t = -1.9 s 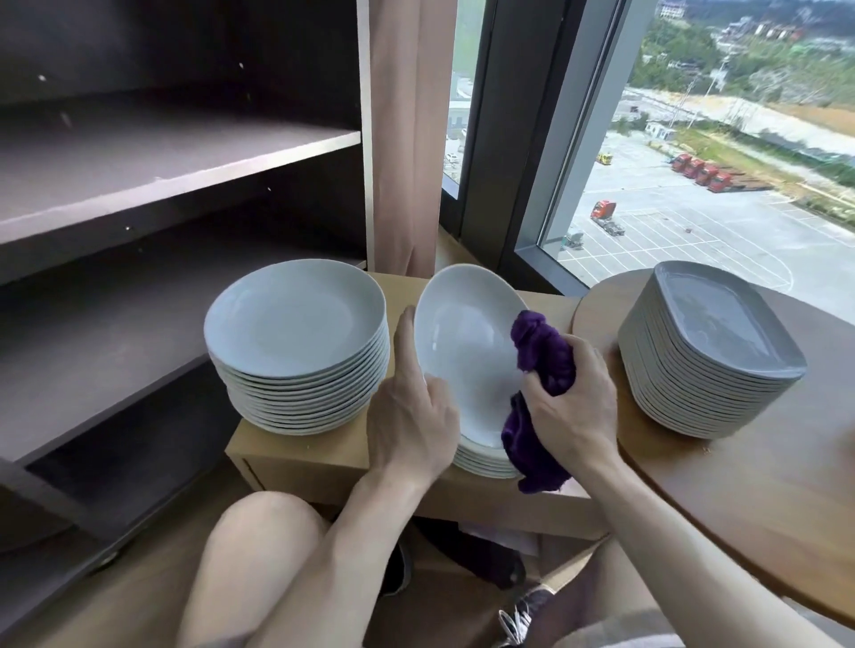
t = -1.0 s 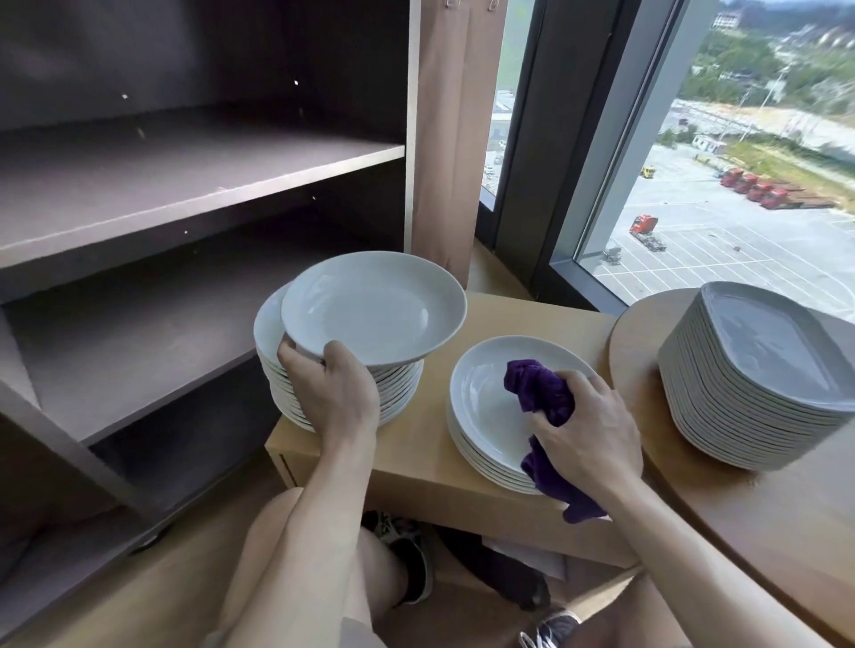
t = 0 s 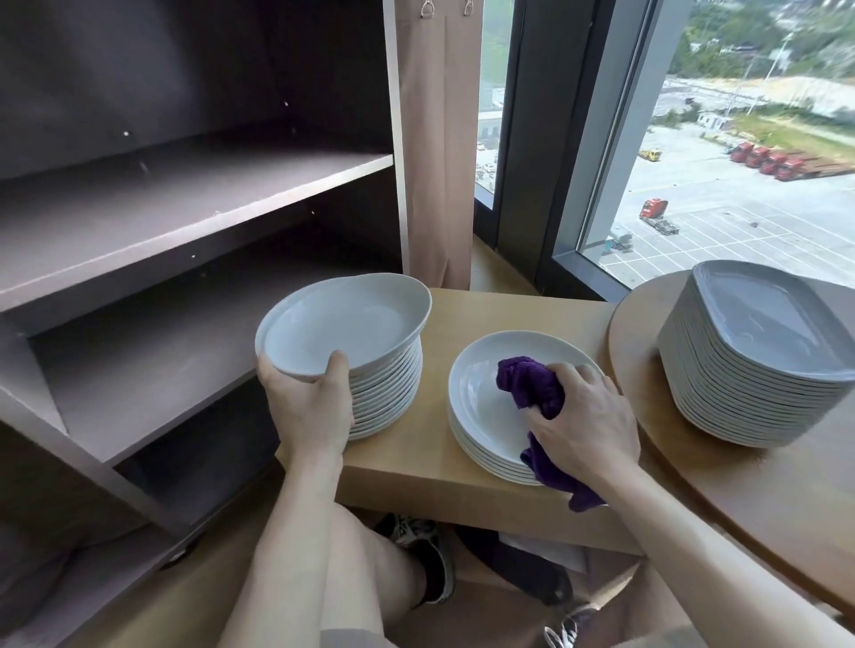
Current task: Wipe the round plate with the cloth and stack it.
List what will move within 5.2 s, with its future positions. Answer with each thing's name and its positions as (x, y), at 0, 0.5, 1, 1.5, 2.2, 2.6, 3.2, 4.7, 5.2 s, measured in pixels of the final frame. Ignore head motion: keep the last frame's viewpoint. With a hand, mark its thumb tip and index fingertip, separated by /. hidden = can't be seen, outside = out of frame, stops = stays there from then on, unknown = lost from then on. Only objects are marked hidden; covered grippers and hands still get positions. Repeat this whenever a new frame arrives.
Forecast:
purple cloth: (542, 421) (537, 426) (535, 411) (528, 406) (577, 448) (540, 397) (519, 435) (543, 454) (565, 416)
left hand: (339, 352)/(283, 334) (406, 360)/(402, 339) (468, 371)/(432, 311) (459, 376)/(433, 331) (493, 427)/(450, 357) (493, 428)/(463, 357) (478, 380)/(448, 358) (475, 392)/(463, 350) (467, 415)/(454, 361)
right hand: (528, 398)/(543, 374) (521, 403)/(535, 381) (511, 370)/(515, 350) (501, 370)/(501, 349) (544, 401)/(543, 383) (507, 362)/(516, 350) (481, 399)/(468, 387) (504, 418)/(475, 402) (531, 378)/(519, 364)

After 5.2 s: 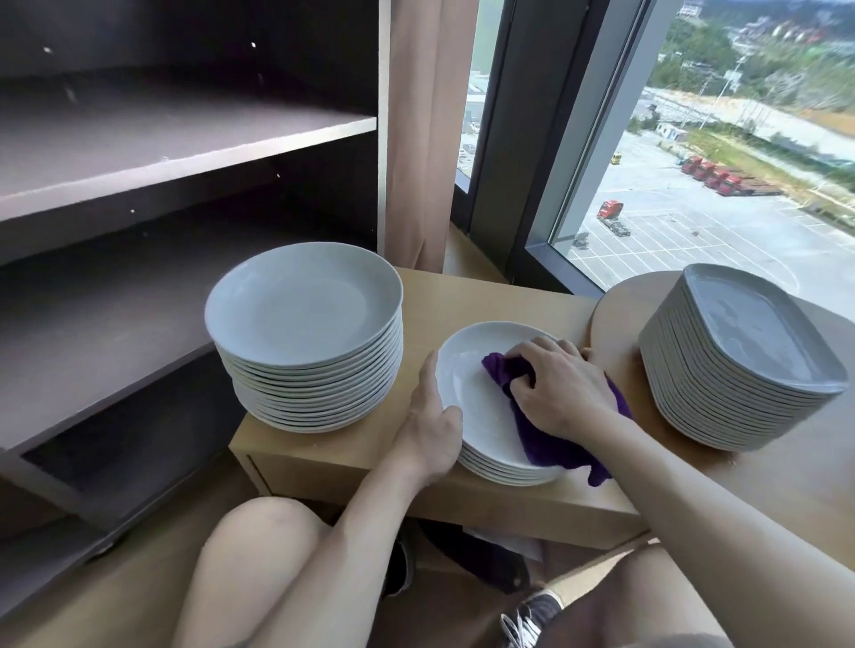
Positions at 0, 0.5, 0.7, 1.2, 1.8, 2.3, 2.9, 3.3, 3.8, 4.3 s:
purple cloth: (550, 414) (506, 397) (514, 438) (556, 433) (514, 401) (530, 442) (538, 436) (601, 468) (608, 459) (601, 465)
round white plate: (514, 394) (514, 394) (514, 394) (514, 394) (514, 394) (514, 394) (514, 394) (523, 397) (527, 389) (535, 396)
left hand: (449, 410)/(437, 350) (464, 362)/(442, 346) (452, 361)/(433, 344) (449, 413)/(438, 348) (472, 367)/(439, 344) (450, 372)/(446, 359) (473, 455)/(476, 426) (473, 448)/(464, 448) (456, 436)/(479, 423) (482, 402)/(490, 415)
right hand: (518, 373)/(505, 358) (435, 382)/(456, 364) (460, 408)/(455, 395) (513, 386)/(503, 361) (451, 379)/(463, 350) (472, 422)/(471, 409) (525, 418)/(535, 387) (583, 445)/(596, 405) (596, 429)/(609, 393) (591, 431)/(600, 397)

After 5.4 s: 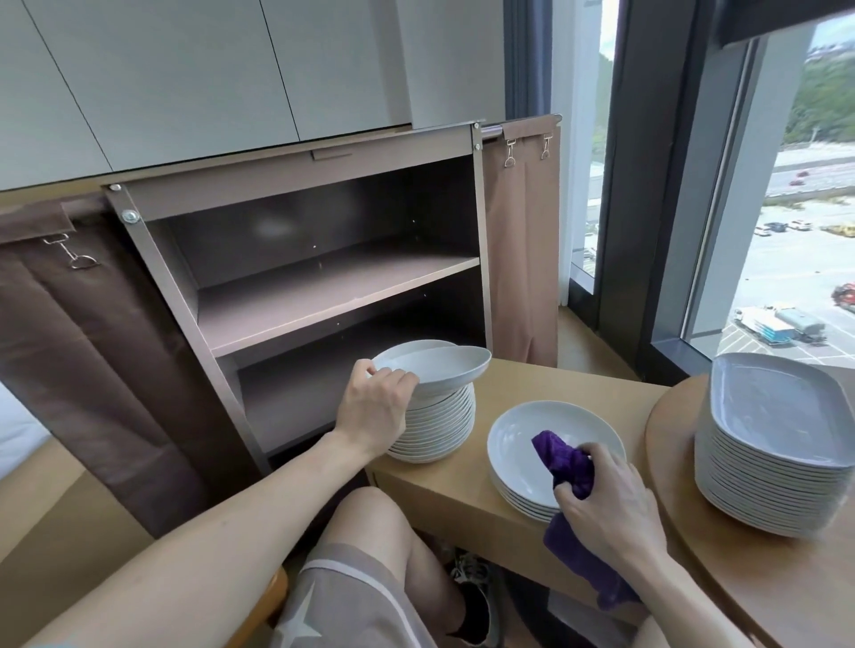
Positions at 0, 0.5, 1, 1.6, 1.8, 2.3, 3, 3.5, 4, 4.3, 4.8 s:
purple cloth: (577, 514) (572, 517) (582, 506) (570, 515) (579, 517) (550, 462) (553, 501) (541, 473) (575, 465) (579, 495) (551, 497)
round white plate: (432, 369) (418, 371) (412, 370) stops
left hand: (392, 400)/(401, 398) (413, 404)/(403, 403) (427, 414)/(408, 402) (474, 514)/(503, 467) (481, 512)/(505, 467) (477, 503)/(503, 459) (472, 508)/(497, 449) (476, 508)/(502, 458) (469, 496)/(500, 459) (469, 497)/(499, 459) (482, 501)/(503, 456)
right hand: (564, 479)/(572, 458) (559, 486)/(567, 463) (571, 475)/(581, 452) (552, 487)/(557, 466) (533, 476)/(550, 477) (519, 432)/(529, 425) (534, 468)/(544, 461) (509, 446)/(519, 438) (544, 435)/(557, 425) (550, 466)/(560, 452) (515, 467)/(527, 458)

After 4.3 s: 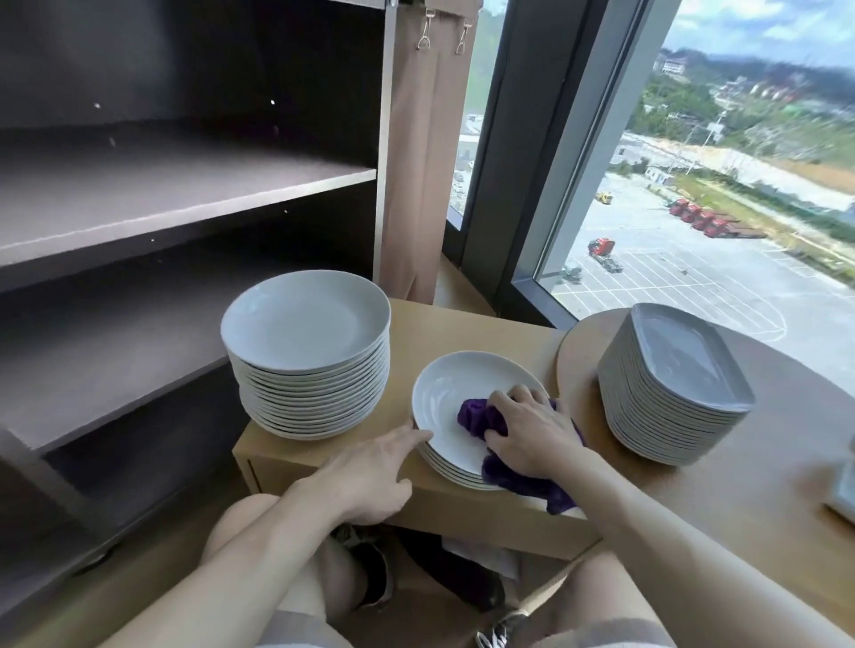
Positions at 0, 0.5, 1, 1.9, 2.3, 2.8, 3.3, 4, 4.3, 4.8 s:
purple cloth: (514, 454) (489, 462) (476, 419) (494, 464) (477, 447) (489, 411) (501, 465) (473, 418) (495, 407) (504, 455)
left hand: (404, 481)/(435, 428) (419, 483)/(439, 423) (416, 477)/(441, 424) (416, 479)/(438, 423) (421, 478)/(438, 423) (414, 476)/(435, 427) (408, 476)/(432, 416) stops
right hand: (485, 427)/(489, 408) (449, 433)/(458, 419) (437, 389)/(449, 377) (457, 424)/(463, 422) (436, 413)/(447, 402) (451, 379)/(463, 370) (460, 432)/(467, 424) (432, 389)/(450, 387) (456, 376)/(471, 370) (462, 427)/(490, 397)

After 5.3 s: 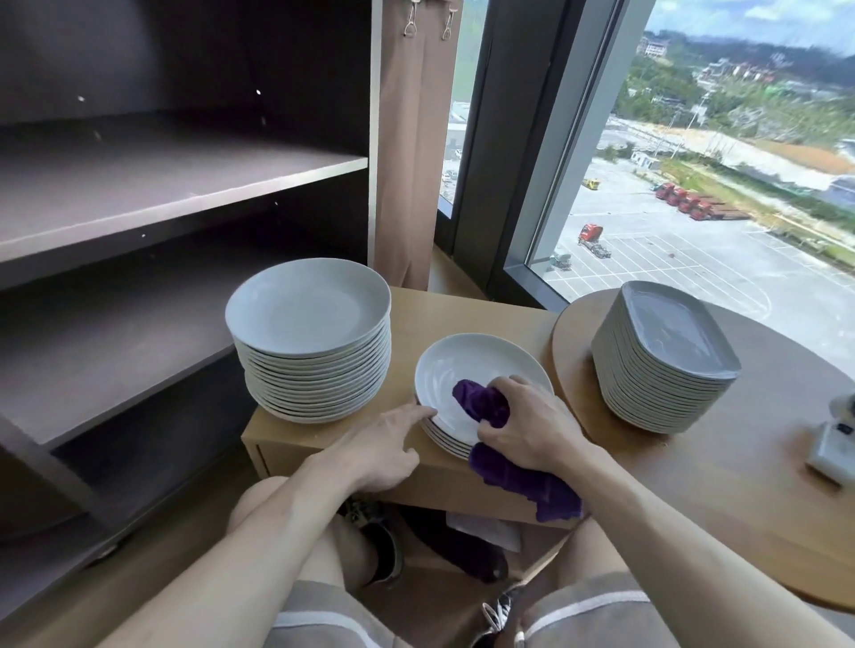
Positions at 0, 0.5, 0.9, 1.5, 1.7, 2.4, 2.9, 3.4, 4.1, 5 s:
purple cloth: (510, 449) (565, 444) (564, 444) (561, 442) (562, 442) (555, 443) (562, 423) (549, 434) (545, 450) (544, 451)
round white plate: (484, 390) (484, 390) (484, 390) (489, 392) (491, 392) (494, 389) (474, 337) (349, 264) (318, 302) (308, 301)
left hand: (408, 451)/(438, 406) (421, 454)/(437, 407) (462, 447)/(469, 436) (457, 435)/(462, 433) (448, 439)/(460, 444) (450, 425)/(460, 443) (433, 324)/(448, 340) (275, 272)/(312, 285) (280, 344)/(304, 357) (443, 455)/(448, 413)
right hand: (480, 422)/(489, 407) (541, 413)/(549, 391) (541, 405)/(547, 386) (542, 406)/(548, 387) (542, 406)/(551, 392) (539, 407)/(544, 389) (546, 392)/(556, 364) (530, 407)/(538, 373) (523, 421)/(527, 396) (523, 423)/(526, 398)

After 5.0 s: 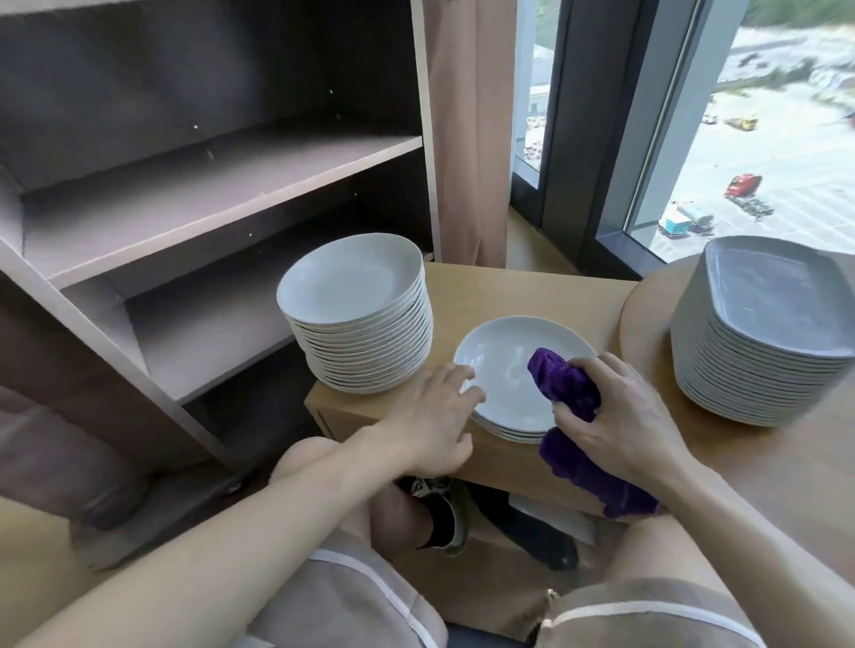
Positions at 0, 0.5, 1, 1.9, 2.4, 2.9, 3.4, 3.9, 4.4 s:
purple cloth: (580, 433) (561, 444) (532, 432) (555, 406) (528, 423) (524, 379) (565, 414) (533, 423) (533, 375)
left hand: (470, 430)/(481, 388) (477, 427)/(483, 402) (460, 418)/(462, 419) (440, 404)/(478, 401) (445, 404)/(480, 406) (464, 400)/(475, 407) (465, 398)/(474, 405) (459, 396)/(470, 408) (465, 401)/(470, 406)
right hand: (557, 402)/(562, 375) (543, 425)/(556, 398) (484, 395)/(492, 390) (520, 368)/(535, 360) (484, 381)/(485, 378) (485, 340)/(497, 328) (529, 371)/(539, 366) (482, 385)/(495, 385) (495, 336)/(515, 330)

